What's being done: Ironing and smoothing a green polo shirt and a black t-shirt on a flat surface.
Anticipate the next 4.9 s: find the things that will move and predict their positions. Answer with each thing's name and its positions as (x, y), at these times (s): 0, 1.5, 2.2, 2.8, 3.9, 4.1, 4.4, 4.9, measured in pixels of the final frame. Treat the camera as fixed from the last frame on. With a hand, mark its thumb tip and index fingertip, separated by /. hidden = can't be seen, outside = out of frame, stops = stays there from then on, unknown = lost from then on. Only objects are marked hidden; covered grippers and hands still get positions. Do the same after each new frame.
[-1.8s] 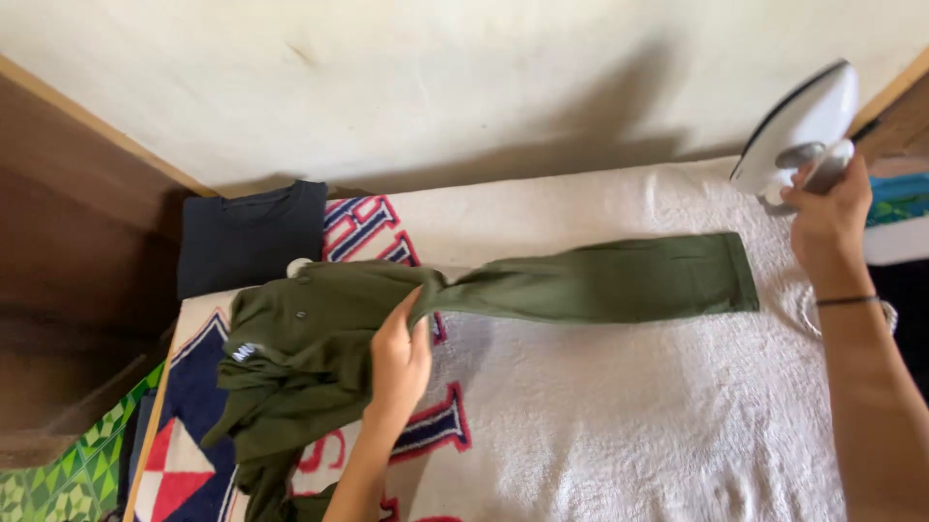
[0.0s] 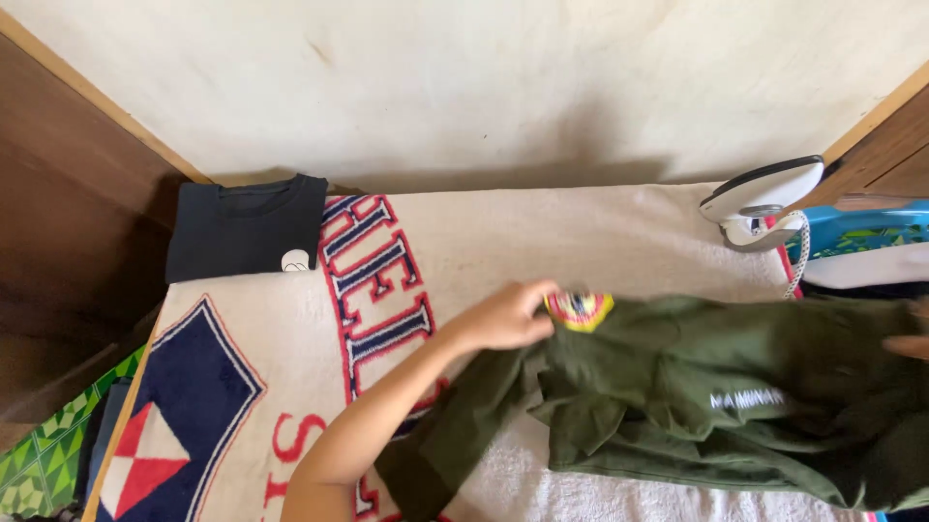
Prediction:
green long-sleeved polo shirt: (740, 399) (774, 304) (732, 359) (708, 323) (698, 315) (693, 336) (716, 302) (681, 319)
white corded iron: (762, 199) (762, 199) (762, 199) (762, 199) (634, 172) (596, 259) (548, 254) (468, 244)
left hand: (550, 325)/(560, 304) (401, 222)/(396, 214) (362, 315)/(354, 279) (371, 236)/(377, 228) (379, 233)/(373, 246) (372, 235)/(365, 239) (352, 235)/(352, 234) (359, 235)/(353, 235)

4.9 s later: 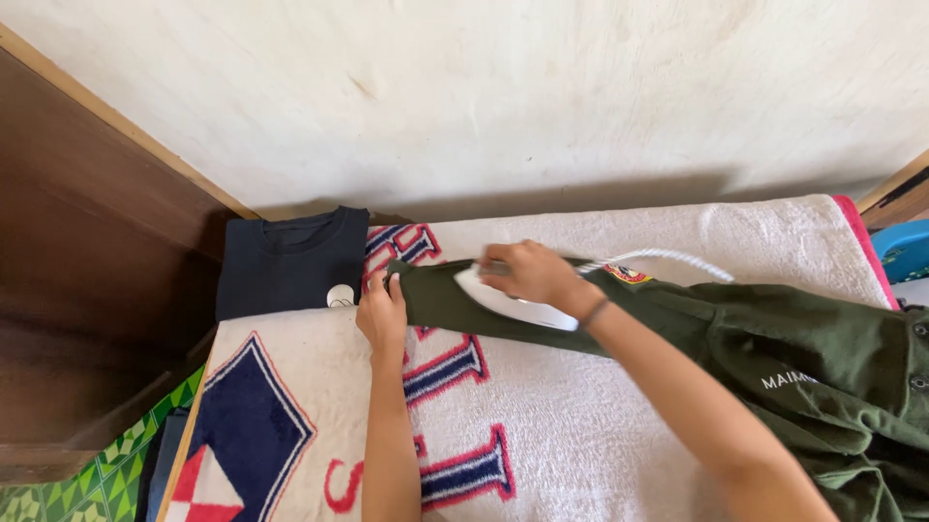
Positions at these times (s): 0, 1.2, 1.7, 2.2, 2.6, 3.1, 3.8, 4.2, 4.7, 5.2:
green long-sleeved polo shirt: (755, 355) (778, 323) (782, 350) (765, 354) (770, 363) (798, 332) (781, 359) (788, 344) (773, 348) (819, 345)
white corded iron: (520, 297) (596, 302) (564, 285) (508, 275) (473, 264) (617, 303) (464, 292) (595, 291) (492, 306) (666, 266)
left hand: (393, 275)/(386, 274) (407, 258)/(400, 264) (423, 264)/(423, 239) (419, 266)/(413, 238) (417, 269)/(412, 246) (414, 270)/(414, 260) (405, 275)/(408, 260) (401, 275)/(402, 259) (405, 274)/(404, 257) (409, 279)/(401, 260)
right hand: (484, 278)/(488, 267) (582, 288)/(582, 270) (558, 267)/(565, 256) (485, 258)/(490, 246) (441, 247)/(445, 231) (591, 291)/(590, 278) (423, 273)/(427, 259) (562, 267)/(566, 253) (455, 301)/(456, 287) (606, 242)/(612, 224)

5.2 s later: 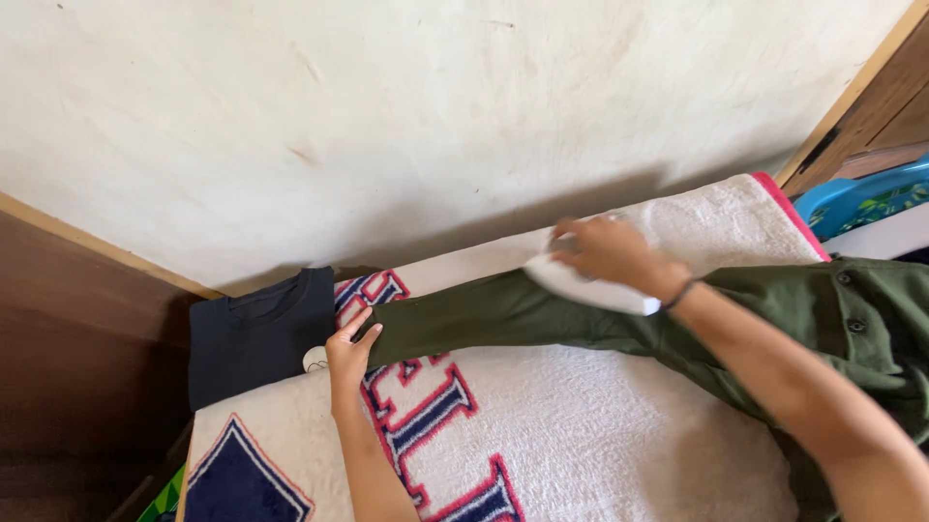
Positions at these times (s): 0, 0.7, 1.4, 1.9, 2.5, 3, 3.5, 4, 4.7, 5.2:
green long-sleeved polo shirt: (769, 319) (707, 370) (703, 371) (583, 361) (537, 350) (511, 315) (507, 316) (503, 302) (494, 303) (480, 149)
white corded iron: (592, 276) (804, 139) (762, 168) stops
left hand: (379, 325)/(368, 307) (250, 363)/(222, 352) (548, 337)/(529, 297) (322, 292)/(312, 276) (532, 513)/(541, 482) (396, 408)/(402, 391) (408, 403)/(410, 387) (398, 403)/(407, 382) (362, 334)/(357, 316) (297, 144)/(300, 116)
right hand: (554, 258)/(557, 240) (771, 187)/(797, 157) (790, 304)/(811, 288) (689, 236)/(678, 208) (697, 406)/(692, 380) (668, 304)/(669, 297) (696, 232)/(709, 238) (605, 267)/(612, 245) (611, 338)/(597, 334) (649, 124)/(638, 125)

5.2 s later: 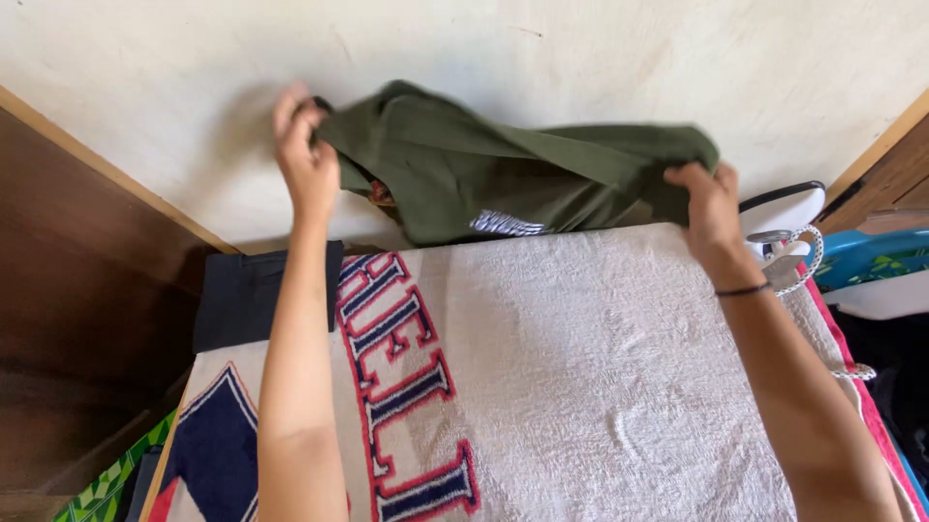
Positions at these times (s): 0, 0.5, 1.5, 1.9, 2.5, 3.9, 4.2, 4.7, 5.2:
green long-sleeved polo shirt: (501, 174) (491, 184) (547, 366) (557, 373) (552, 362) (552, 362) (552, 362) (552, 362) (536, 343)
white corded iron: (780, 220) (780, 220) (780, 220) (780, 220) (780, 220) (780, 220) (760, 239) (751, 336) (670, 329)
left hand: (326, 142)/(333, 117) (332, 153)/(342, 140) (382, 459)/(391, 450) (397, 500)/(404, 494) (375, 344)/(371, 346) (426, 333)/(425, 314) (482, 447)/(486, 424) (417, 384)/(418, 383) (616, 480)/(622, 446)
right hand: (672, 173)/(662, 172) (663, 112)/(637, 127) (742, 449)/(726, 448) (778, 476)/(768, 473) (721, 368)/(719, 364) (814, 237)/(830, 238) (781, 250)/(792, 246) (768, 322)/(774, 277) (668, 307)/(671, 282)

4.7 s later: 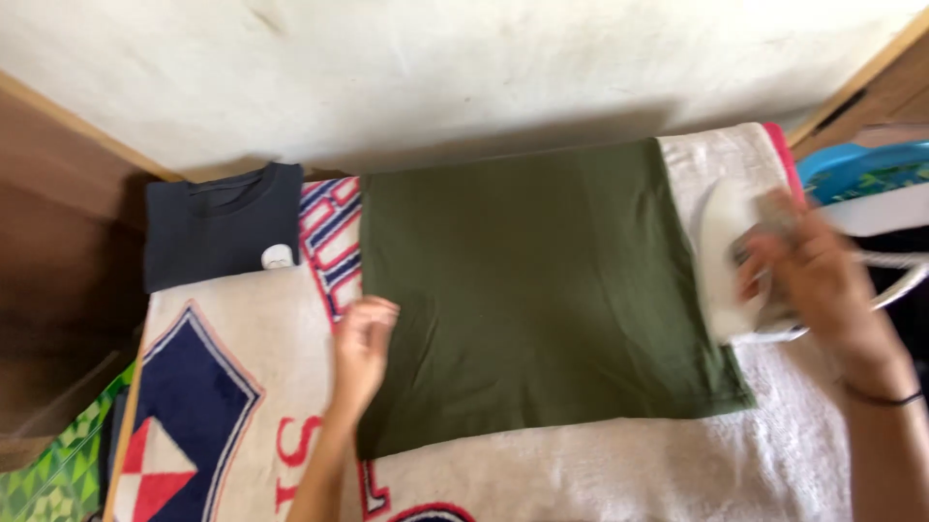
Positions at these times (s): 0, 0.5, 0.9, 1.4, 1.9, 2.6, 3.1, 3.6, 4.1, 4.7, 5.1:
green long-sleeved polo shirt: (530, 290) (512, 274) (507, 281) (508, 267) (505, 270) (521, 258) stops
white corded iron: (748, 261) (655, 260) (622, 161) (676, 370) (589, 169) (616, 382) (559, 387) (646, 364) (609, 355) (510, 342) (660, 330)
left hand: (386, 322)/(387, 321) (591, 405)/(598, 373) (592, 425)/(615, 392) (586, 414)/(611, 389) (602, 431)/(619, 408) (532, 284)/(536, 283) (483, 253)/(490, 252) (487, 255)/(494, 255) (484, 256)/(490, 255) (464, 239)/(470, 235) (466, 241)/(470, 237)
right hand: (757, 244)/(767, 195) (652, 231)/(656, 204) (615, 112)/(617, 96) (677, 351)/(665, 324) (575, 126)/(573, 111) (623, 403)/(579, 386) (561, 402)/(519, 389) (657, 382)/(614, 356) (611, 371)/(577, 342) (499, 347)/(471, 327) (652, 335)/(627, 302)

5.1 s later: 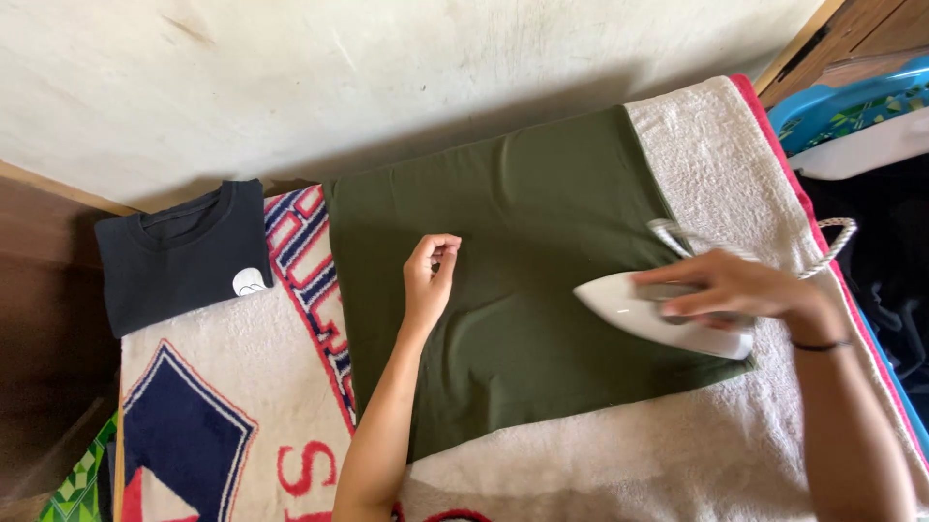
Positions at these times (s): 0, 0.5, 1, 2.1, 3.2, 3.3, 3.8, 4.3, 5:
green long-sleeved polo shirt: (515, 276) (515, 276) (515, 276) (515, 276) (515, 276) (515, 276) (514, 301) (511, 288) (506, 286)
white corded iron: (665, 313) (533, 333) (674, 309) (569, 377) (524, 343) (541, 407) (623, 358) (507, 384) (573, 365)
left hand: (452, 247)/(456, 242) (438, 244)/(442, 239) (442, 241)/(446, 237) (447, 250)/(452, 246) (408, 244)/(410, 237) (387, 244)/(387, 235) (386, 376)/(360, 371) (366, 377)/(363, 388) (370, 280)/(361, 299)
right hand: (657, 321)/(627, 287) (520, 341)/(488, 316) (667, 296)/(656, 263) (555, 371)/(521, 340) (526, 351)/(480, 334) (549, 425)/(494, 415) (643, 389)/(592, 358) (513, 406)/(469, 379) (570, 379)/(535, 353)

